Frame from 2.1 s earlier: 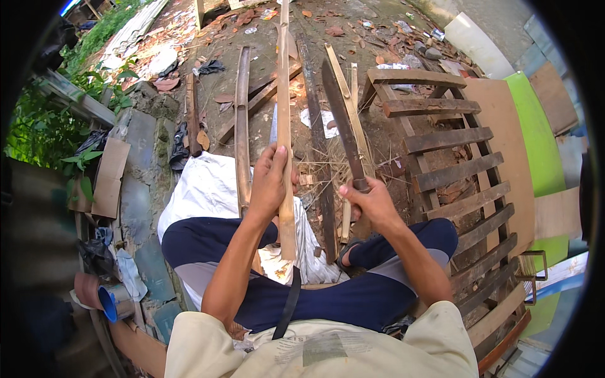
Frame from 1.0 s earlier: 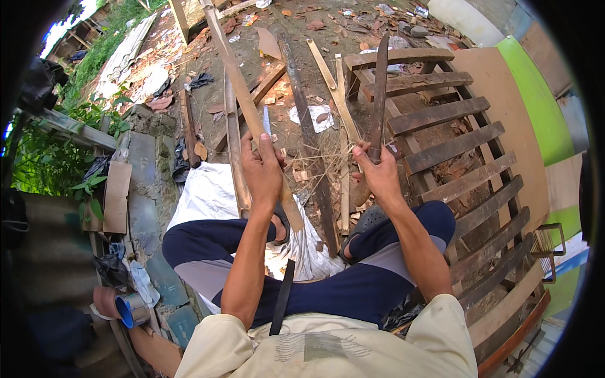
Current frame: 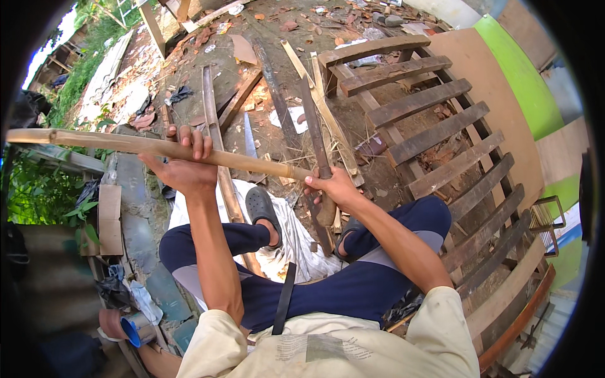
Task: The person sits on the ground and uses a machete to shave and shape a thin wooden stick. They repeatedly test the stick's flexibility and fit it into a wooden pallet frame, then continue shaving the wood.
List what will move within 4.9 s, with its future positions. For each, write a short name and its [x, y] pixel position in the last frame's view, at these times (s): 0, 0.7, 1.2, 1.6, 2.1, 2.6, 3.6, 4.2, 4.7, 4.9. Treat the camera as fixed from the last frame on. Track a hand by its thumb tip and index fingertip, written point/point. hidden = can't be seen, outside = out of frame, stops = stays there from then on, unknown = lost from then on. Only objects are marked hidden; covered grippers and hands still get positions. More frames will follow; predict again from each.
long pale bamboo strip: [165, 148] [168, 195] [167, 199] [154, 204] [163, 196] [157, 202] [166, 206] [172, 196] stops
machete: [318, 142] [274, 174] [262, 180] [300, 156] [268, 177] [285, 159] [282, 161] [263, 163] [260, 160] [289, 138]
left hand: [135, 156]/[176, 132] [189, 164]/[207, 179] [182, 172]/[200, 188] [151, 182]/[172, 197] [172, 174]/[190, 189] [167, 177]/[186, 192] [176, 177]/[195, 190] [177, 170]/[193, 181] [178, 173]/[196, 181] [183, 172]/[199, 181]
right hand: [306, 180]/[313, 178] [290, 204]/[301, 205] [292, 208]/[298, 203] [308, 189]/[317, 190] [298, 204]/[306, 201] [303, 192]/[311, 191] [297, 194]/[305, 189] [290, 195]/[299, 190] [284, 188]/[296, 188] [301, 174]/[312, 180]

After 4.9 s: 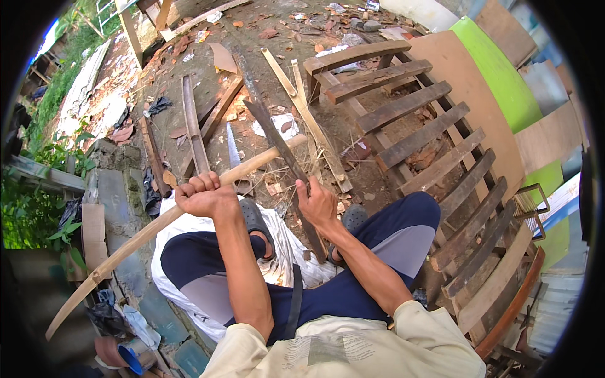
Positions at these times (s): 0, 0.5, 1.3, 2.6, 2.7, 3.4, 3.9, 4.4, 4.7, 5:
long pale bamboo strip: [170, 216] [172, 215] [165, 217] [163, 221] [168, 214] [157, 213] [151, 203] [160, 173] [163, 180] [169, 182]
machete: [282, 148] [268, 164] [309, 138] [301, 143] [272, 162] [267, 169] [324, 151] [350, 146] [332, 153] [240, 176]
left hand: [175, 189]/[193, 198] [177, 188]/[193, 197] [165, 190]/[183, 199] [166, 191]/[187, 203] [169, 186]/[190, 199] [161, 194]/[183, 210] [158, 190]/[180, 207] [83, 189]/[113, 166] [91, 215]/[127, 194] [102, 218]/[145, 196]
right hand: [296, 185]/[306, 190] [291, 193]/[303, 193] [322, 172]/[329, 178] [307, 178]/[315, 187] [295, 192]/[305, 195] [296, 195]/[304, 199] [316, 181]/[315, 183] [330, 175]/[330, 176] [332, 170]/[337, 173] [275, 210]/[281, 209]

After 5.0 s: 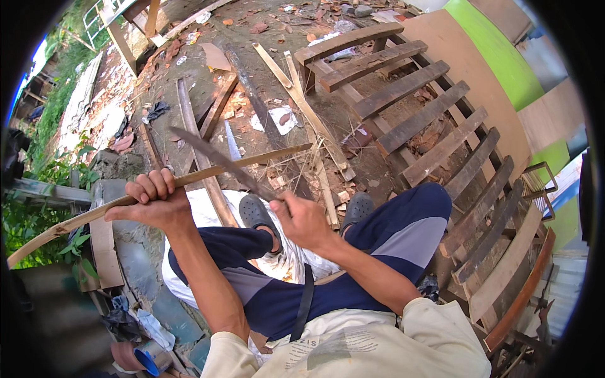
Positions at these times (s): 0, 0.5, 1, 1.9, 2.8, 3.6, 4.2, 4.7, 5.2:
long pale bamboo strip: [165, 185] [164, 185] [157, 190] [154, 195] [150, 204] [146, 213] [150, 210] [145, 221] [144, 222]
machete: [236, 172] [238, 168] [279, 154] [305, 155] [270, 169] [299, 171] [236, 201] [271, 189] [255, 192]
left hand: [104, 227]/[143, 201] [111, 224]/[150, 196] [105, 233]/[141, 205] [97, 249]/[127, 220] [96, 245]/[131, 226] [89, 256]/[126, 240] [95, 245]/[141, 233] [92, 261]/[139, 247] [94, 263]/[142, 248]
right hand: [273, 204]/[280, 202] [264, 198]/[280, 205] [296, 184]/[307, 197] [318, 183]/[324, 197] [289, 201]/[302, 209] [315, 194]/[323, 207] [276, 225]/[291, 228] [298, 213]/[311, 222] [289, 208]/[301, 218]

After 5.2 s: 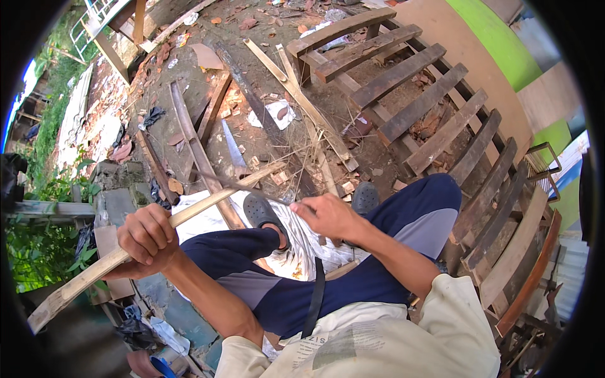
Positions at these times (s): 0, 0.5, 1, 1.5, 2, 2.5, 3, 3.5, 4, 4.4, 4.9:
long pale bamboo strip: [147, 236] [147, 239] [157, 223] [166, 203] [183, 165] [207, 142] [222, 144] [218, 149] [220, 148] [225, 149] [218, 150]
machete: [257, 193] [306, 179] [324, 156] [348, 148] [342, 141] [343, 131] [302, 131] [285, 146] [316, 132] [306, 134] [346, 127]
left hand: [101, 282]/[147, 262] [99, 284]/[141, 269] [104, 255]/[150, 251] [94, 236]/[121, 214] [121, 190]/[161, 188] [152, 152]/[197, 157] [160, 153]/[199, 162] [159, 160]/[195, 166] [159, 157]/[195, 165] [164, 156]/[197, 167] [159, 158]/[194, 165]
right hand: [294, 207]/[307, 215] [320, 187]/[339, 202] [319, 173]/[314, 179] [332, 162]/[330, 167] [334, 168]/[337, 178] [339, 167]/[343, 176] [313, 174]/[322, 177] [310, 180]/[319, 177] [326, 167]/[334, 170] [326, 166]/[334, 163] [348, 154]/[353, 159]

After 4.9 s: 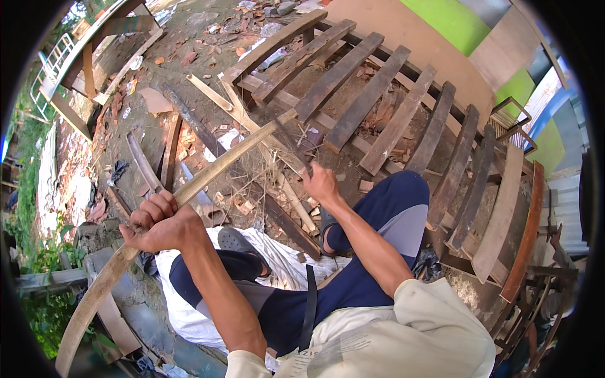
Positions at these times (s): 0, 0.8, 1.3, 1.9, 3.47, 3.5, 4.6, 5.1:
long pale bamboo strip: [165, 208] [129, 232] [90, 122] [265, 97] [354, 149] [353, 149] [377, 163] [372, 160]
machete: [291, 145] [281, 180] [277, 212] [290, 227] stops
left hand: [117, 228]/[149, 227] [89, 275]/[111, 243] [126, 169]/[147, 178] [193, 113]/[185, 131] [352, 151]/[344, 132] [352, 152]/[344, 133] [342, 143]/[336, 126] [338, 140]/[333, 123]
right hand: [301, 171]/[307, 174] [296, 204]/[303, 202] [292, 229]/[298, 219] [388, 128]/[409, 93] [415, 204]/[422, 193] [416, 206]/[422, 194] [416, 203]/[419, 186] [415, 199]/[417, 184]

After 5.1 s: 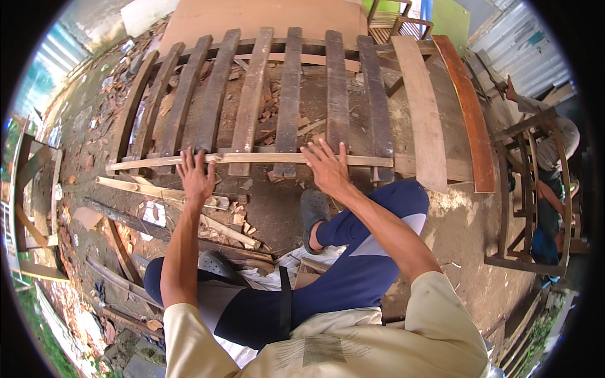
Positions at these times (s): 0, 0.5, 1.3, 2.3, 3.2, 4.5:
long pale bamboo strip: [248, 158] [236, 156] [233, 160] [225, 162] [217, 164] [224, 163]
left hand: [211, 163]/[200, 150] [234, 167]/[229, 147] [242, 173]/[236, 153] [198, 149]/[163, 147] [159, 165]/[133, 164] [191, 166]/[153, 158]
right hand: [312, 163]/[304, 148] [318, 163]/[314, 152] [321, 169]/[315, 159] [317, 168]/[315, 159] [292, 183]/[282, 164] [271, 168]/[273, 163]

